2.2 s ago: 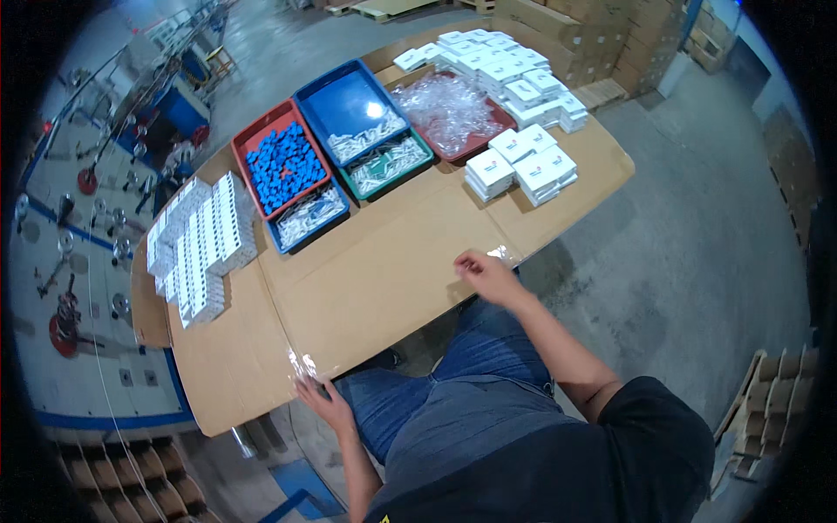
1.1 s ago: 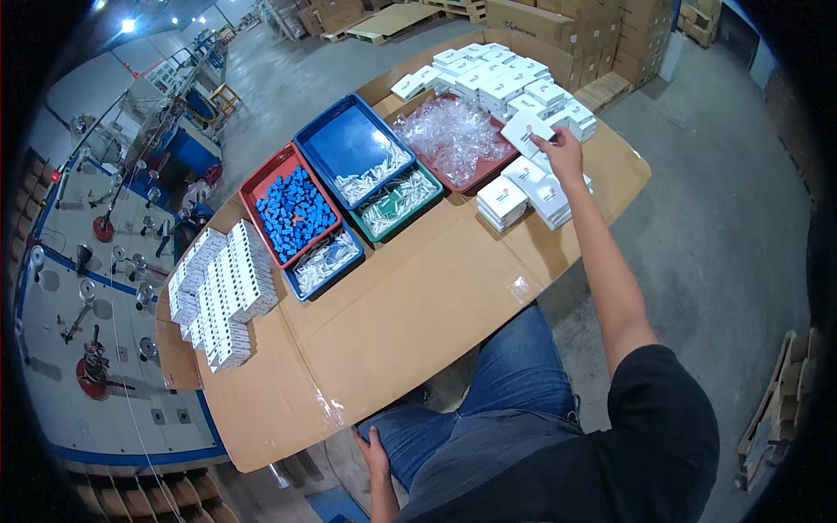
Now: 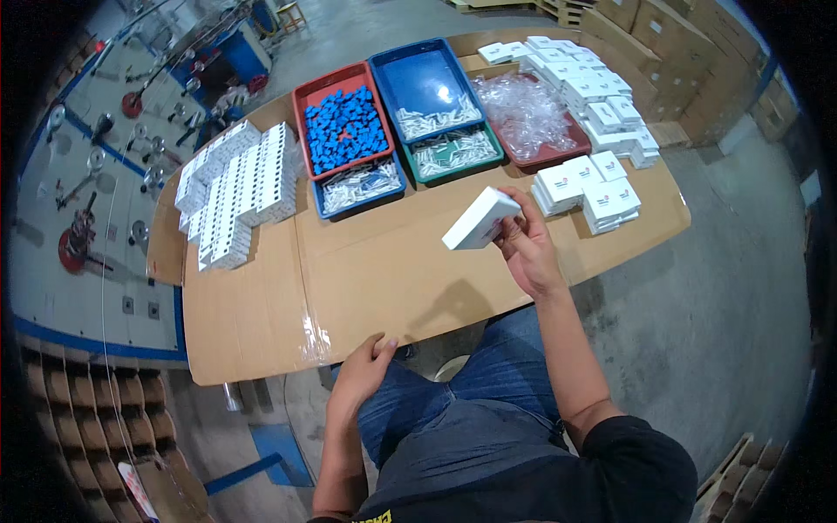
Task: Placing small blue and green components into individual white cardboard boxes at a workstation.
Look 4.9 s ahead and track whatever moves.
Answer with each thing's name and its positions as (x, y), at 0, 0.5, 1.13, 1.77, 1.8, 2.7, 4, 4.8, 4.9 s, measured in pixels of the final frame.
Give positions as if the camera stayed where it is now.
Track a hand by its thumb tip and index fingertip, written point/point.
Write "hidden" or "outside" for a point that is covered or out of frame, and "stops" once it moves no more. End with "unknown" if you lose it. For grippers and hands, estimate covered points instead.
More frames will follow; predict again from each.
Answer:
small white cardboard box: (480, 218) (470, 236) (398, 333) (378, 329) (377, 329) (368, 327) (372, 328) (382, 333) (379, 337)
left hand: (392, 343)/(380, 342) (408, 313)/(421, 311) (452, 345)/(410, 300) (380, 295)/(409, 299) (380, 297)/(408, 299) (381, 308)/(404, 300) (379, 307)/(401, 293) (378, 309)/(388, 285) (358, 313)/(383, 283)
right hand: (504, 218)/(500, 189) (483, 237)/(459, 227) (419, 298)/(413, 270) (402, 325)/(391, 297) (400, 326)/(391, 296) (406, 343)/(388, 293) (415, 330)/(393, 295) (393, 329)/(389, 299) (392, 343)/(384, 304)

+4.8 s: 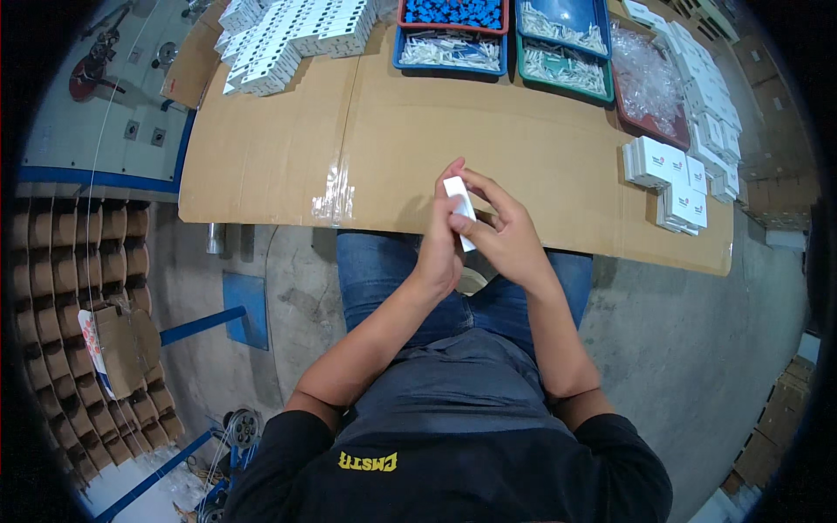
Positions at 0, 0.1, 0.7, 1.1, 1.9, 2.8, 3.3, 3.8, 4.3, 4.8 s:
small white cardboard box: (460, 213) (458, 217) (464, 197) (463, 198) (462, 199) (452, 208) (446, 209) (454, 204) (468, 195) (439, 199)
left hand: (444, 183)/(459, 161) (420, 177)/(456, 157) (452, 181)/(482, 184) (454, 184)/(480, 186) (453, 184)/(479, 185) (430, 178)/(475, 185) (424, 185)/(460, 185) (438, 183)/(462, 182) (464, 230)/(449, 172) (422, 191)/(456, 187)
right hand: (456, 214)/(458, 177) (448, 229)/(451, 180) (452, 234)/(463, 170) (461, 232)/(469, 172) (478, 221)/(467, 171) (454, 247)/(447, 177) (476, 229)/(448, 179) (481, 220)/(455, 173) (467, 224)/(472, 167) (444, 238)/(445, 185)

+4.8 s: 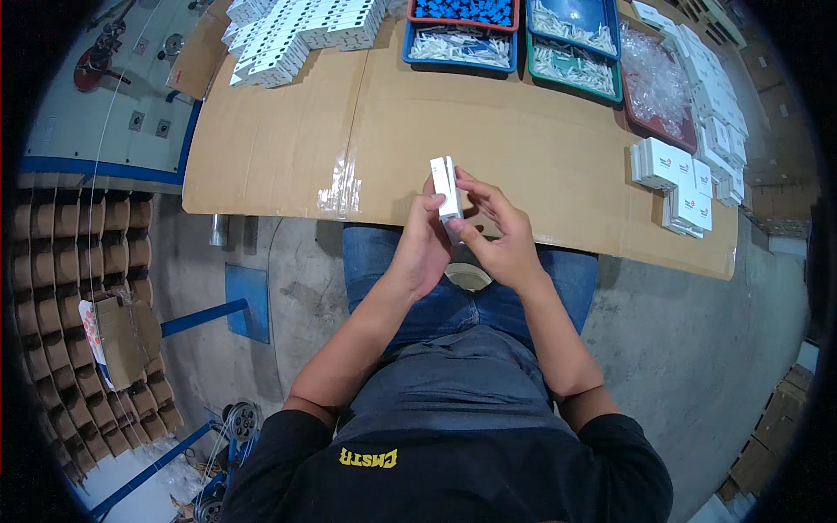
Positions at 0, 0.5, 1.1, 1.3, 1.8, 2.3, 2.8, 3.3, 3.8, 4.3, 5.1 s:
small white cardboard box: (447, 194) (444, 192) (443, 197) (445, 195) (454, 206) (472, 200) (464, 209) (447, 201) (458, 202) stops
left hand: (431, 185)/(464, 183) (429, 181)/(460, 184) (431, 184)/(460, 187) (432, 181)/(459, 187) (431, 173)/(460, 187) (478, 231)/(452, 157) (433, 177)/(484, 194) (407, 173)/(460, 180) (434, 178)/(468, 183) (446, 183)/(476, 185) (442, 186)/(469, 185)
right hand: (452, 232)/(454, 179) (452, 220)/(455, 181) (455, 219)/(452, 184) (460, 214)/(454, 181) (474, 198)/(458, 186) (481, 195)/(468, 173) (457, 235)/(461, 177) (458, 242)/(459, 186) (445, 235)/(456, 177) (459, 224)/(463, 175) (471, 215)/(462, 172)

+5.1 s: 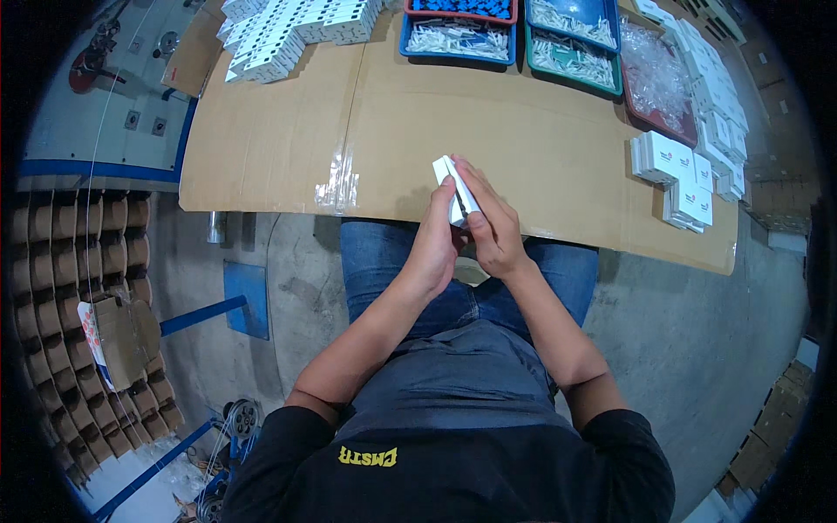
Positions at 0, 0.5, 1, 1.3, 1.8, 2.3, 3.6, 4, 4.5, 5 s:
left hand: (441, 180)/(468, 179) (454, 188)/(459, 164) (450, 185)/(473, 184) (446, 189)/(471, 189) (449, 184)/(468, 189) (430, 170)/(462, 180) (438, 177)/(460, 182) (441, 176)/(456, 177) (469, 228)/(447, 152) (464, 198)/(440, 157)
right hand: (471, 209)/(462, 166) (460, 230)/(472, 160) (467, 220)/(463, 165) (474, 214)/(461, 166) (477, 203)/(457, 172) (495, 190)/(470, 164) (471, 205)/(459, 174) (473, 203)/(458, 175) (464, 205)/(466, 162) (461, 216)/(464, 167)

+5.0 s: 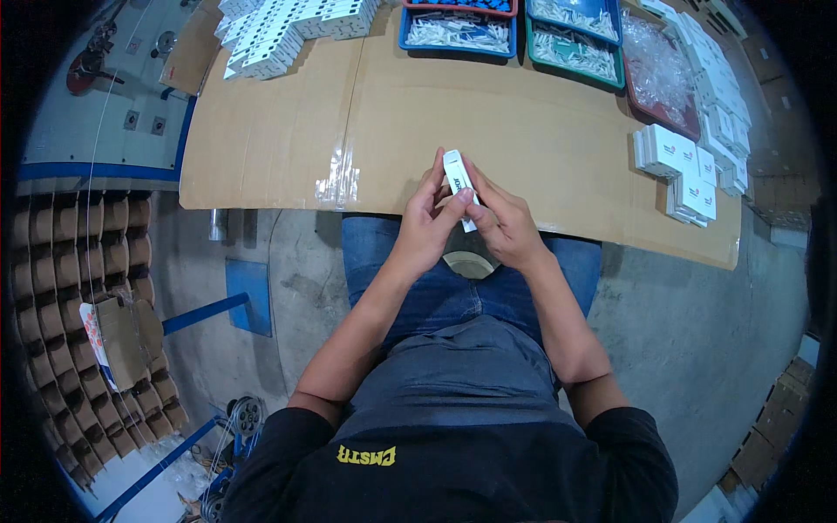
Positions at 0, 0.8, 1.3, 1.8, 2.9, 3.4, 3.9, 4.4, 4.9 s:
small white cardboard box: (460, 188) (457, 192) (472, 196) (466, 190) (432, 192) (443, 189) (443, 182) (435, 181) (436, 179)
left hand: (466, 192)/(441, 150) (463, 190)/(437, 160) (487, 232)/(448, 153) (462, 205)/(454, 161) (404, 184)/(416, 155) (409, 179)/(433, 162) (425, 176)/(432, 155) (419, 175)/(434, 156) (453, 202)/(419, 138)
right hand: (463, 210)/(466, 160) (474, 195)/(465, 169) (481, 188)/(466, 174) (474, 198)/(484, 153) (443, 219)/(443, 179) (447, 225)/(446, 179) (453, 212)/(453, 169) stops

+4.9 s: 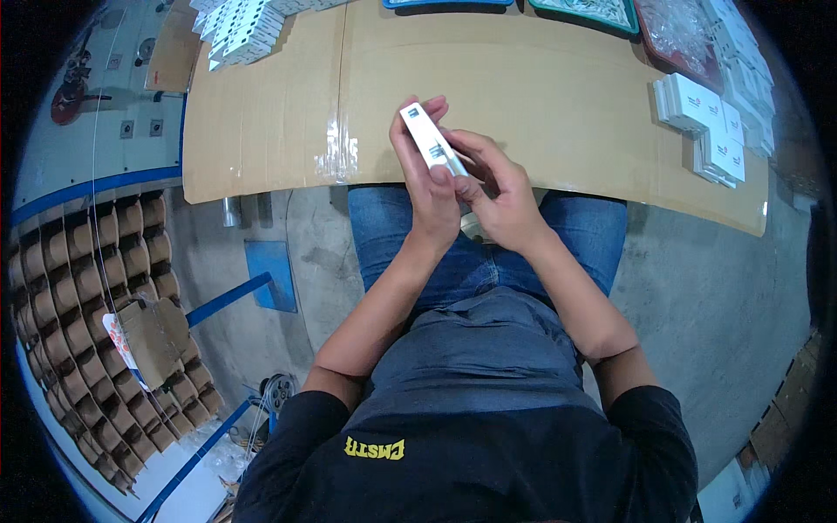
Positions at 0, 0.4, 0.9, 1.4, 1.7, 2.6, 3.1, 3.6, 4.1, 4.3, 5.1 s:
small white cardboard box: (433, 143) (428, 150) (429, 146) (433, 144) (435, 148) (467, 137) (470, 139) (471, 139) (460, 154) stops
left hand: (451, 168)/(411, 99) (431, 172)/(409, 105) (429, 166)/(412, 106) (428, 168)/(411, 108) (371, 119)/(440, 114) (452, 131)/(481, 134) (457, 134)/(485, 134) (459, 137)/(482, 134) (462, 164)/(443, 120) (473, 176)/(434, 121) (415, 126)/(477, 144)
right hand: (450, 182)/(448, 128) (444, 191)/(440, 138) (447, 191)/(441, 136) (449, 190)/(446, 134) (459, 194)/(453, 137) (462, 170)/(473, 107) (481, 163)/(476, 111) (491, 164)/(478, 109) (507, 130)/(474, 125) (495, 135)/(469, 129) (460, 195)/(449, 128)

